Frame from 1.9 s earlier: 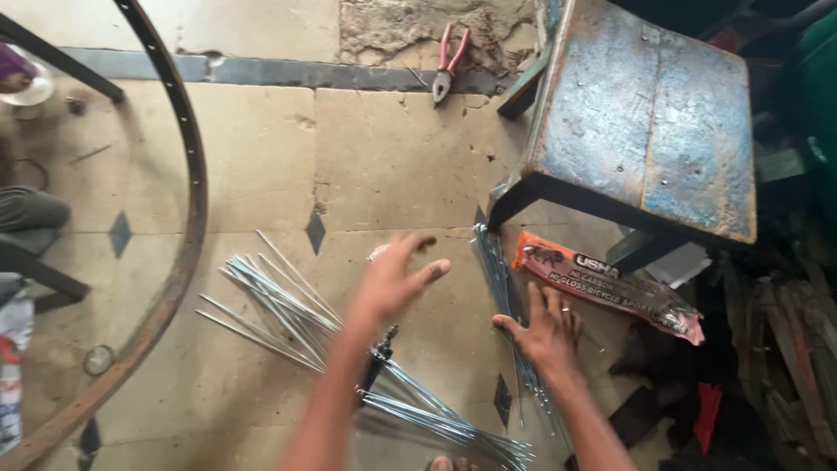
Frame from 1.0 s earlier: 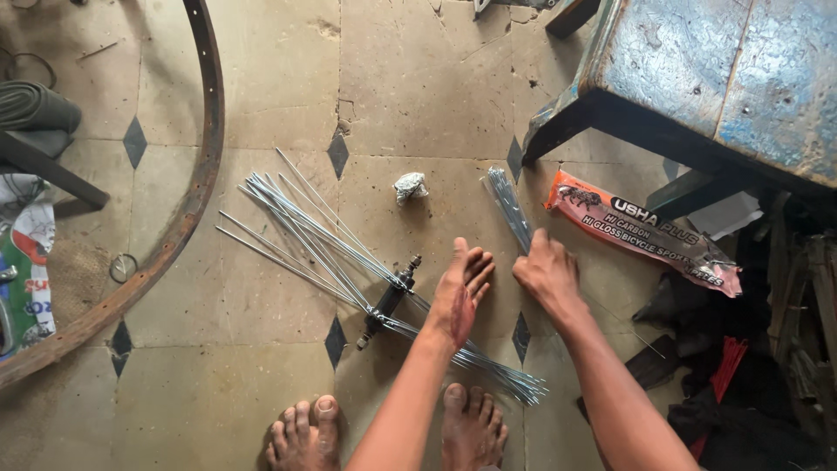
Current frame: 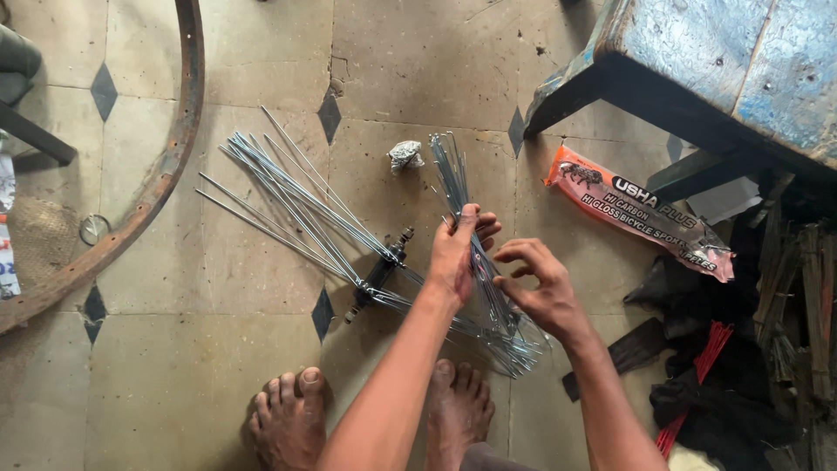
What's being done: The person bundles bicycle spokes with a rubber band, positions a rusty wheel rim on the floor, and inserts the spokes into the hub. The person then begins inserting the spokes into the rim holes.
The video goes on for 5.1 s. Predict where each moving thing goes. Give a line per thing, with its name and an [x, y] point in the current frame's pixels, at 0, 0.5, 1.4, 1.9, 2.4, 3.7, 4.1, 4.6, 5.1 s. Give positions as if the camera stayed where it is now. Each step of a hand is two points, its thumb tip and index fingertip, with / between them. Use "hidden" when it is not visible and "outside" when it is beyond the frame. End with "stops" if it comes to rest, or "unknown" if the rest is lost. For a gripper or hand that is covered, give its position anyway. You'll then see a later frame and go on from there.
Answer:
bundle of steel spokes: [476, 249] [476, 252] [469, 228] [458, 228] [451, 222] [348, 211] [453, 207] [526, 244] [526, 228]
thin rubber band: hidden hidden hidden hidden hidden [523, 325] [523, 320] [531, 321] [557, 292]
left hand: [469, 209]/[476, 211] [480, 224]/[476, 214] [466, 195]/[485, 193] [449, 184]/[469, 181] [452, 174]/[467, 188] [323, 157]/[355, 201] [502, 197]/[506, 215] [558, 234]/[536, 228] [555, 222]/[562, 212]
right hand: [496, 282]/[497, 257] [489, 285]/[489, 273] [557, 270]/[558, 259] [530, 337]/[520, 326] [588, 286]/[590, 254] [529, 354]/[529, 346] [568, 328]/[569, 294] [539, 320]/[550, 312] [569, 290]/[566, 283]

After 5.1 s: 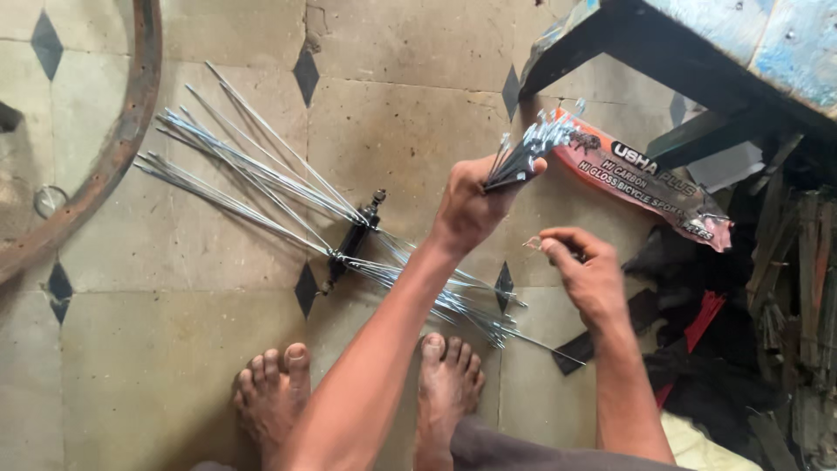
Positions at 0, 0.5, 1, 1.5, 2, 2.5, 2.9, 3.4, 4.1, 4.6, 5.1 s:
bundle of steel spokes: [502, 177] [525, 194] [500, 167] [517, 163] [512, 164] [504, 146] [529, 173] [522, 186] [529, 186] [524, 193] [515, 169]
thin rubber band: [534, 243] [580, 210] [603, 210] [577, 199] [572, 191] [579, 195] [683, 209] [625, 187] outside hidden hidden
single steel spoke: [543, 345] [543, 345] [543, 345] [543, 345] [543, 345] [543, 345] [543, 345] [543, 345] [543, 345] [543, 345] [457, 309]
left hand: [534, 169]/[542, 157] [573, 225]/[566, 209] [548, 188]/[551, 186] [563, 188]/[563, 192] [559, 188]/[560, 190] [554, 177]/[553, 175] [575, 203]/[578, 194] [553, 200]/[540, 193] [568, 196]/[547, 194] [564, 185]/[549, 181] [561, 155]/[574, 142]
right hand: [546, 241]/[544, 233] [591, 205]/[593, 190] [626, 199]/[628, 183] [608, 202]/[604, 183] [562, 209]/[567, 182] [622, 205]/[600, 202] [687, 218]/[704, 143] [569, 220]/[626, 128] [767, 124]/[798, 54] [568, 109]/[558, 73] [462, 313]/[473, 310]

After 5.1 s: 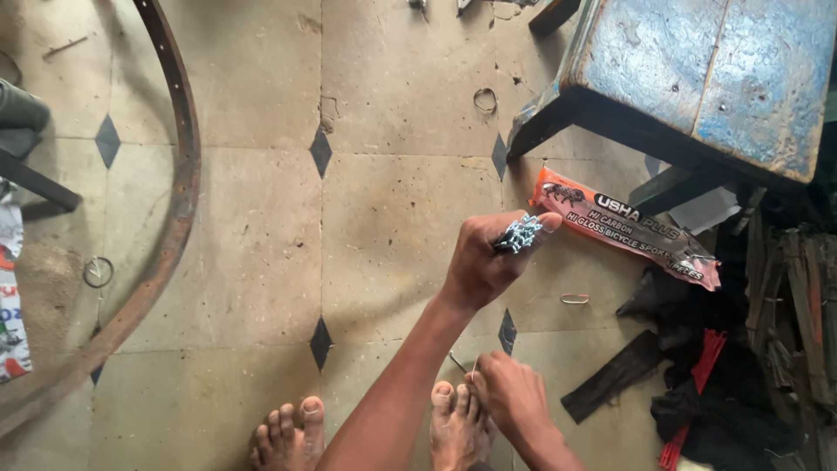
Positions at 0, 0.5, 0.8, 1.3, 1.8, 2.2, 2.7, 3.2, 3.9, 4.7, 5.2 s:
bundle of steel spokes: [507, 239] [501, 229] [515, 241] [510, 243] [501, 261] [494, 270] [504, 265] [485, 281] [453, 269] [493, 282] [458, 274]
thin rubber band: hidden hidden [571, 241] [603, 255] [556, 259] [520, 262] [542, 260] [532, 269] [538, 270] [546, 271] [528, 288]
single steel spoke: [466, 370] [526, 318] hidden hidden hidden hidden hidden hidden hidden hidden hidden
left hand: [544, 227]/[553, 217] [545, 226]/[531, 227] [559, 265]/[544, 246] [553, 253]/[557, 245] [533, 263]/[532, 251] [536, 275]/[522, 265] [537, 275]/[544, 252] [527, 283]/[540, 249] [515, 288]/[532, 257] [518, 273]/[534, 247] [514, 310]/[527, 289]
right hand: [471, 375]/[482, 372] [530, 301]/[538, 298] [558, 250]/[560, 249] [559, 292]/[592, 219] [533, 271]/[541, 239] [502, 295]/[506, 238] [508, 304]/[527, 239] [560, 293]/[588, 251] [563, 305]/[579, 234] [713, 318]/[643, 288] [680, 311]/[618, 269]

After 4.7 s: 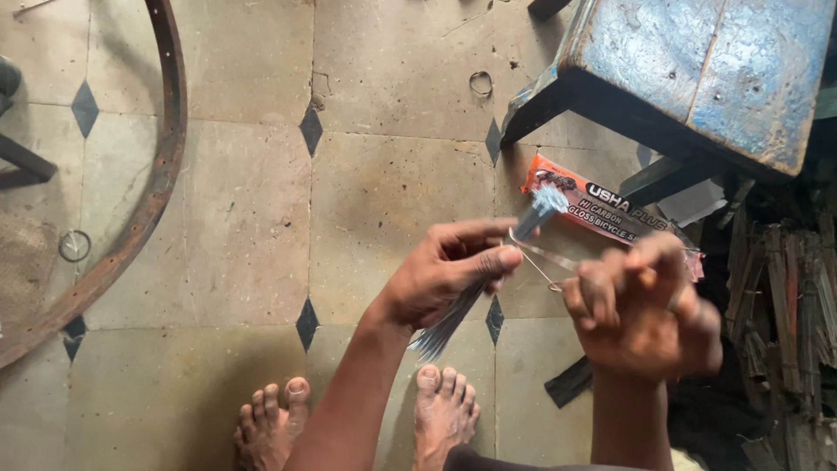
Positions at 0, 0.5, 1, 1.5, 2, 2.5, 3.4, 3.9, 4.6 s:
bundle of steel spokes: [487, 272] [452, 265] [443, 269] [429, 252] [418, 250] [428, 254] [459, 253] [453, 251] [457, 287]
thin rubber band: [539, 262] [521, 278] [534, 281] [444, 200] [360, 213] [378, 251] [415, 332] hidden hidden
thin rubber band: [558, 290] [558, 290] [558, 290] [558, 290] [563, 287] [490, 255] [508, 259] [521, 253] [507, 266]
left hand: [512, 263]/[527, 238] [506, 300]/[519, 280] [505, 279]/[520, 254] [432, 182]/[465, 201] [373, 197]/[380, 207] [417, 214]/[422, 215] [507, 269]/[496, 244] [492, 251]/[486, 255] [500, 299]/[502, 283]
right hand: [698, 306]/[633, 278] [669, 299]/[608, 261] [536, 342]/[541, 276] [576, 275]/[581, 265] [556, 280]/[561, 276] [486, 262]/[488, 262] [518, 266]/[514, 260] [587, 285]/[569, 263] [505, 293]/[508, 259]

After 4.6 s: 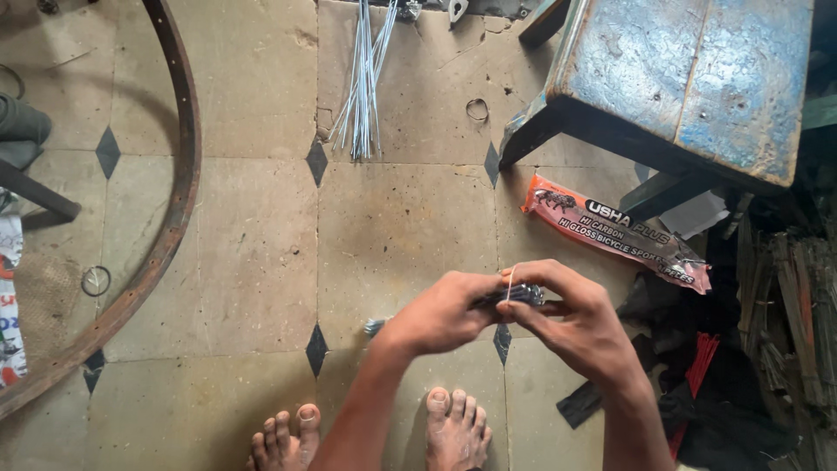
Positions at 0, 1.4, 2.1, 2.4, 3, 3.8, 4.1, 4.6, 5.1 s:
bundle of steel spokes: [464, 306] [408, 305] [432, 284] [464, 315] [478, 301] [518, 274] [591, 277] [588, 287] [588, 287]
rusty wheel rim: [187, 183] [187, 183] [187, 183] [187, 183] [187, 183] [187, 183] [187, 183] outside [251, 288]
thin rubber band: hidden [341, 341] [362, 280] [378, 286] [411, 298] hidden hidden hidden hidden
thin rubber band: [509, 285] [481, 271] [507, 286] [502, 280] [528, 298] [493, 228] [562, 225] [570, 231] [570, 231]
left hand: [506, 316]/[508, 300] [475, 267]/[481, 241] [497, 297]/[515, 265] [504, 308]/[514, 278] [532, 312]/[523, 287] [470, 232]/[431, 203] [249, 304]/[235, 297] [229, 450]/[230, 439] [198, 454]/[186, 447]
right hand: [511, 311]/[512, 277] [503, 360]/[509, 266] [612, 310]/[551, 227] [535, 302]/[533, 265] [650, 295]/[576, 232] [509, 305]/[515, 297] [551, 299]/[562, 281] [438, 266]/[444, 243] [531, 240]/[531, 225]

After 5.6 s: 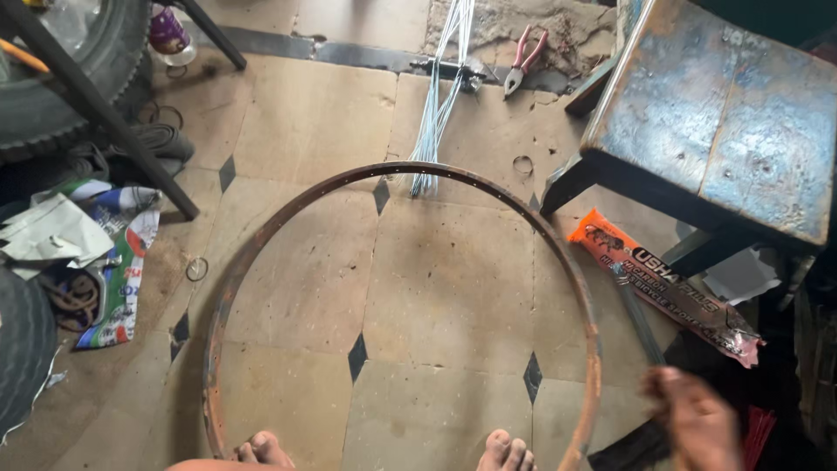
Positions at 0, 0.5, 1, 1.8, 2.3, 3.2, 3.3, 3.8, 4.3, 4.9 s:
rusty wheel rim: [402, 360] [437, 297] [443, 286] [418, 298] [448, 319] [406, 288] [408, 272] [382, 282] [379, 276] [368, 266]
worn blue stool: [717, 118] [717, 118] [717, 118] [717, 118] [717, 118] [717, 118] [717, 118] [706, 135] [733, 107] [716, 123]
left hand: [417, 420]/[422, 402] [485, 397]/[494, 383] [449, 172]/[416, 158] [407, 181]/[392, 178] [587, 154]/[588, 158] [271, 281]/[286, 266] [228, 338]/[257, 311] [182, 342]/[218, 319] [196, 348]/[231, 303] [214, 320]/[226, 291]
right hand: [669, 366]/[653, 368] [608, 331]/[594, 308] [600, 328]/[595, 303] [553, 304]/[564, 291] [532, 264]/[543, 249] [559, 307]/[567, 295] [555, 306]/[563, 297] [662, 232]/[692, 215] [784, 219]/[781, 188] [529, 324]/[550, 307]

